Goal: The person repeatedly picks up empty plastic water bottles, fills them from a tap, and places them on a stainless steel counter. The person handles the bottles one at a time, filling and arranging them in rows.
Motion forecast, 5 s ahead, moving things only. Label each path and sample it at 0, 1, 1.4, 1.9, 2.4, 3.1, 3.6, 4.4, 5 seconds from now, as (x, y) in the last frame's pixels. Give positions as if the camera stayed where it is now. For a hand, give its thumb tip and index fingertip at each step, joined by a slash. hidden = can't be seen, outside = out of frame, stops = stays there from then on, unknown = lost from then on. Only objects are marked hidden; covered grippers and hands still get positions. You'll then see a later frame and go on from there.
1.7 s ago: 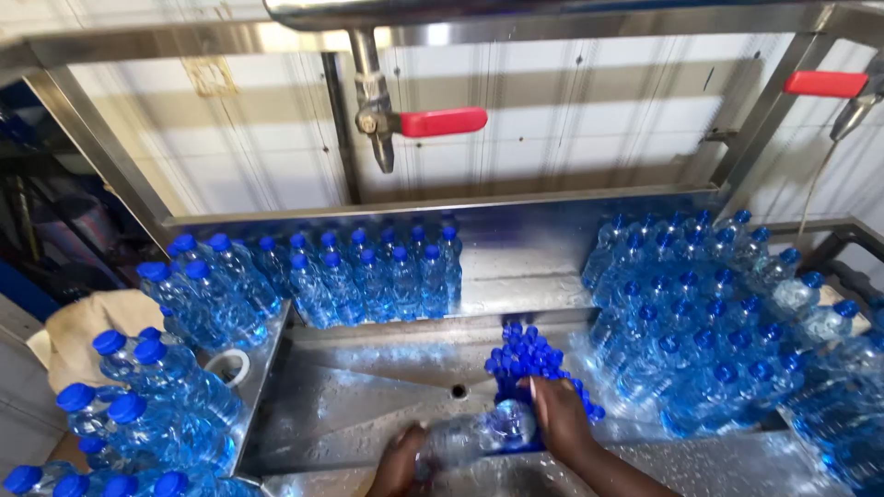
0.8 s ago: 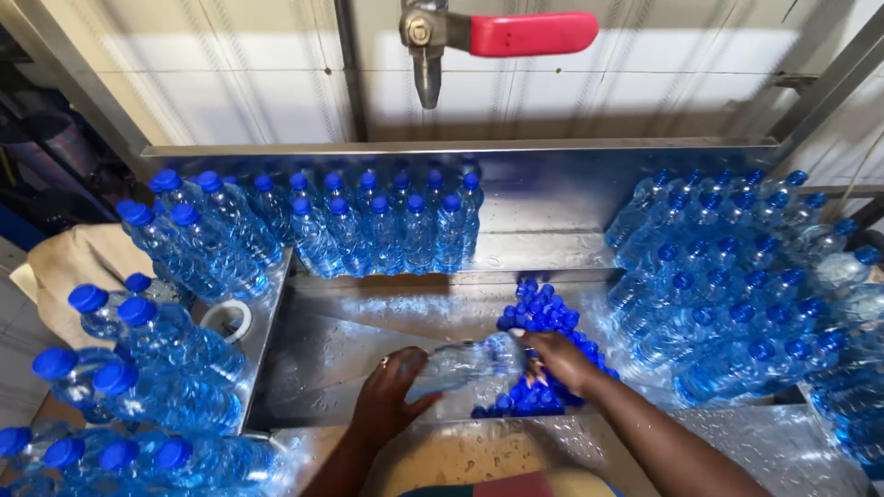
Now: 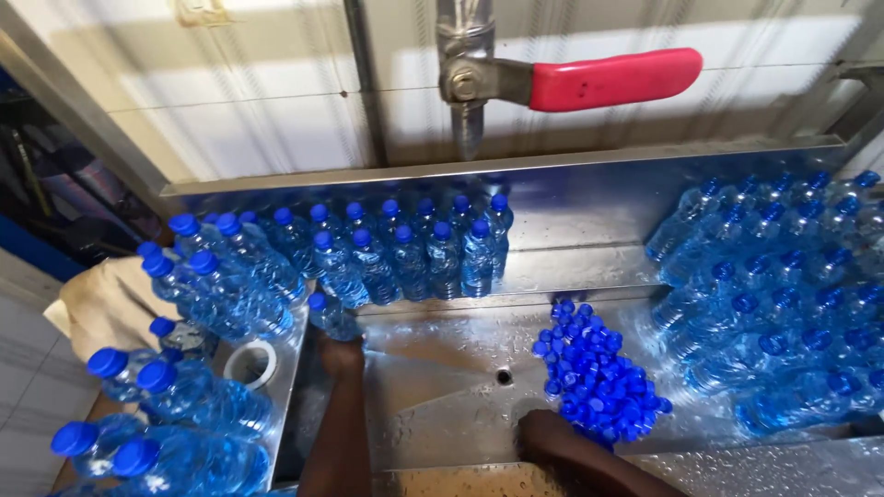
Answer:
clear blue plastic bottle: (333, 318) (315, 321) stops
clear blue plastic bottle: hidden (772, 406) (762, 408) (577, 436) (513, 445) (505, 453) (399, 415) (315, 357) (308, 354)
left hand: (362, 327)/(329, 323) (447, 360)/(413, 347) (458, 385)/(437, 361) (531, 453)/(512, 388) (446, 387)/(450, 410) (480, 446)/(468, 404) (425, 387)/(412, 394) (340, 353)/(326, 350) (448, 365)/(423, 354)
right hand: (522, 445)/(525, 431) (776, 362)/(782, 341) (753, 367)/(762, 361) (613, 361)/(604, 367) (575, 368)/(570, 368) (558, 395)/(546, 388) (503, 409)/(481, 380) (569, 404)/(570, 382) (693, 313)/(714, 320)

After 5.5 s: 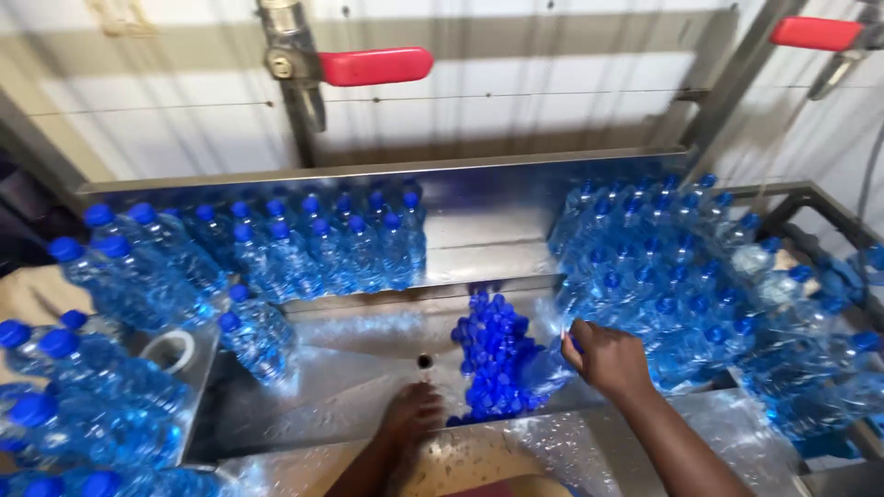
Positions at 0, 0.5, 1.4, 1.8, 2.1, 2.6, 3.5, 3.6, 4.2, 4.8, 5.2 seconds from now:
clear blue plastic bottle: (547, 367) (441, 395) (444, 401) (442, 392) (407, 378) (250, 388) (238, 389) stops
left hand: (433, 379)/(431, 393) (382, 377)/(388, 371) (398, 377)/(408, 396) (430, 421)/(414, 377) (423, 404)/(403, 368) (290, 395)/(242, 394) (376, 394)/(345, 394) (382, 397)/(354, 401) (405, 419)/(399, 415) stops
right hand: (567, 337)/(582, 343) (507, 369)/(509, 386) (514, 375)/(516, 379) (492, 352)/(484, 383) (417, 347)/(445, 367) (456, 429)/(464, 407) (475, 421)/(465, 411) (484, 403)/(474, 402) (438, 424)/(431, 414) (605, 270)/(629, 264) (599, 263)/(605, 266)

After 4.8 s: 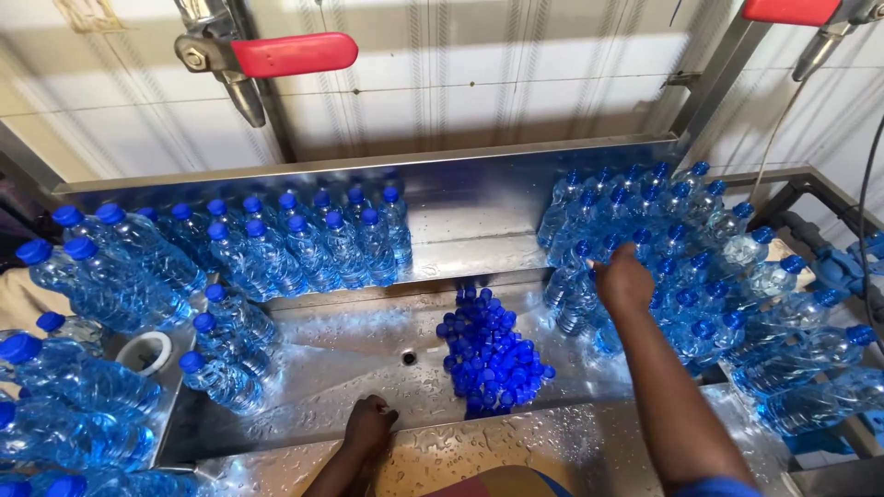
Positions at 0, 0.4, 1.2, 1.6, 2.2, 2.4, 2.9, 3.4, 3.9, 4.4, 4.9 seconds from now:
clear blue plastic bottle: (580, 301) (576, 295) (510, 338) (406, 390) (415, 403) (426, 386) (393, 382) (212, 416) (212, 414) (211, 420) (223, 406)
left hand: (394, 412)/(390, 409) (394, 406)/(387, 404) (398, 373)/(408, 384) (356, 387)/(365, 402) (373, 380)/(383, 412) (407, 388)/(387, 376) (413, 396)/(386, 372) (245, 417)/(200, 434) (253, 419)/(195, 436) (259, 423)/(189, 449) (364, 383)/(334, 369)
right hand: (591, 262)/(615, 256) (585, 255)/(592, 258) (534, 307)/(533, 297) (466, 353)/(465, 360) (470, 377)/(472, 370) (480, 349)/(478, 371) (369, 365)/(404, 368) (412, 369)/(410, 348) (444, 375)/(439, 359) (535, 284)/(528, 285) (575, 246)/(577, 250)

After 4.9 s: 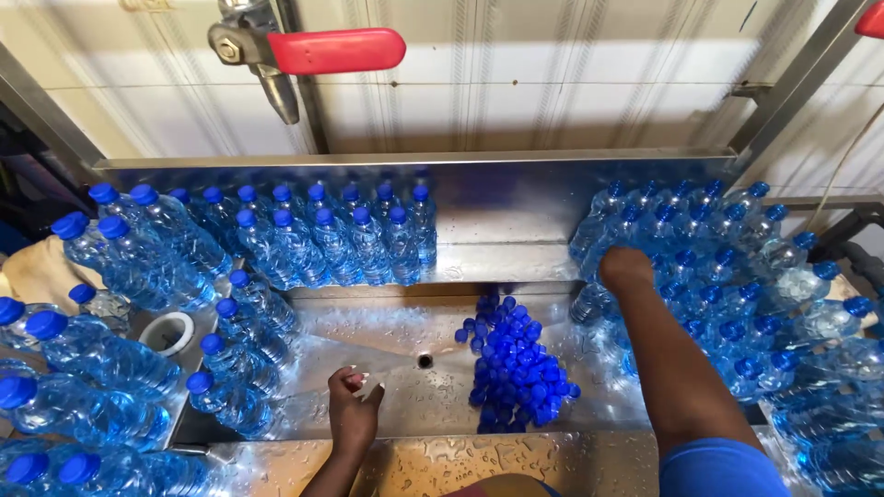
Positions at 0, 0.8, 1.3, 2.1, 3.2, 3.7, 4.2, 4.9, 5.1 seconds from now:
clear blue plastic bottle: (597, 298) (421, 398) (425, 403) (403, 376) (312, 288) (297, 288) stops
clear blue plastic bottle: hidden hidden hidden hidden hidden (615, 243) (608, 246) (427, 399) (426, 398)
left hand: (381, 386)/(352, 368) (376, 386)/(388, 396) (384, 382)/(394, 381) (426, 407)/(402, 356) (334, 301)/(297, 305) (352, 308)/(308, 307) (402, 359)/(379, 349) (384, 376)/(389, 401) (385, 378)/(392, 398)
right hand: (613, 263)/(613, 268) (486, 372)/(478, 352) (498, 349)/(493, 366) (433, 348)/(460, 358) (521, 291)/(527, 293) (625, 213)/(642, 210) (623, 221)/(625, 232) (489, 370)/(479, 369) (494, 364)/(492, 354)

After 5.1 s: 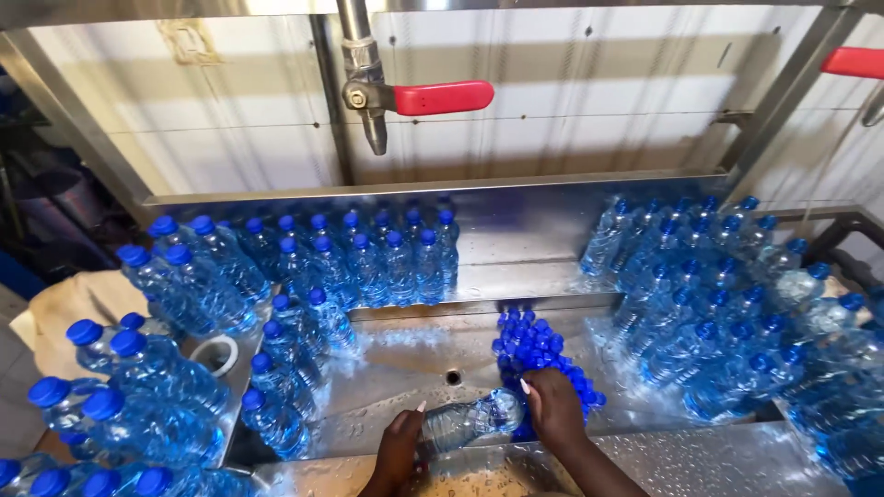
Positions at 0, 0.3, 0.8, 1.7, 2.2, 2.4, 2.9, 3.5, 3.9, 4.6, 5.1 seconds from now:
clear blue plastic bottle: (470, 420) (469, 422) (471, 431) (341, 343) (325, 351) stops
clear blue plastic bottle: hidden (607, 237) (607, 237) (607, 237) (607, 237) (607, 234) (604, 240) (469, 394) (437, 416) (453, 442) (453, 418)
left hand: (420, 405)/(427, 424) (417, 394)/(425, 407) (458, 457)/(440, 419) (361, 348)/(323, 355) (383, 371)/(361, 377) (401, 363)/(395, 363) (423, 370)/(419, 372) (409, 381)/(435, 402) (381, 405)/(393, 419) (403, 408)/(416, 438) (434, 444)/(417, 409)
right hand: (526, 385)/(522, 375) (532, 396)/(527, 403) (531, 406)/(522, 415) (505, 353)/(505, 346) (580, 287)/(578, 290) (615, 204)/(643, 210) (617, 209)/(618, 212) (511, 347)/(512, 344) (489, 394)/(485, 386) (512, 408)/(519, 419) (508, 379)/(501, 393)

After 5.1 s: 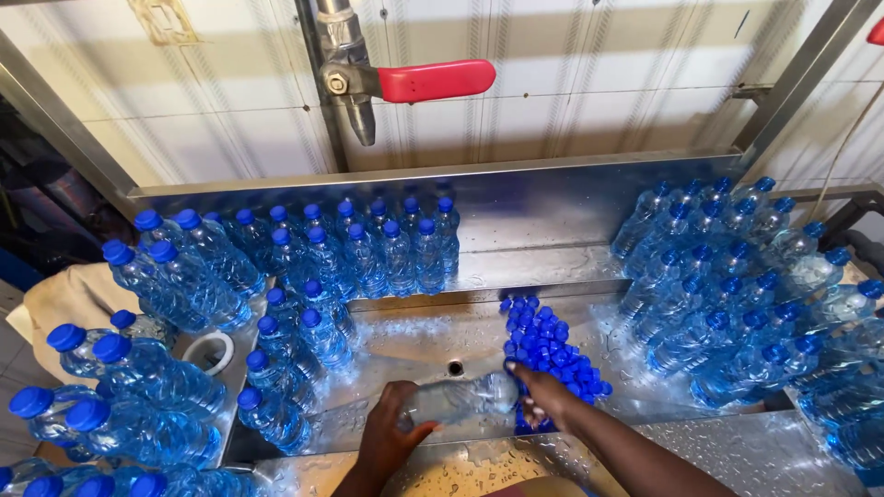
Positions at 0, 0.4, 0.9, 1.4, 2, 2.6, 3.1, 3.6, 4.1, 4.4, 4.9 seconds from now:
clear blue plastic bottle: (459, 402) (443, 370) (376, 317) (355, 317) (371, 303) stops
clear blue plastic bottle: hidden hidden hidden hidden (736, 373) (610, 391) (478, 396) (461, 423) (455, 395) (405, 371) (352, 357)
left hand: (440, 426)/(422, 392) (452, 398)/(436, 374) (404, 329)/(366, 339) (385, 329)/(349, 353) (434, 355)/(431, 356) (494, 382)/(513, 388) (424, 395)/(431, 421) (419, 400)/(428, 421) (444, 432)/(421, 386) (403, 376)/(399, 372) (373, 357)/(326, 375)
right hand: (513, 362)/(506, 376) (458, 359)/(474, 385) (532, 410)/(519, 404) (613, 386)/(609, 381) (760, 337)/(761, 330) (670, 367)/(661, 340) (536, 354)/(527, 354) (522, 388)/(524, 379) (508, 343)/(518, 389) (442, 363)/(462, 380) (522, 387)/(527, 380)

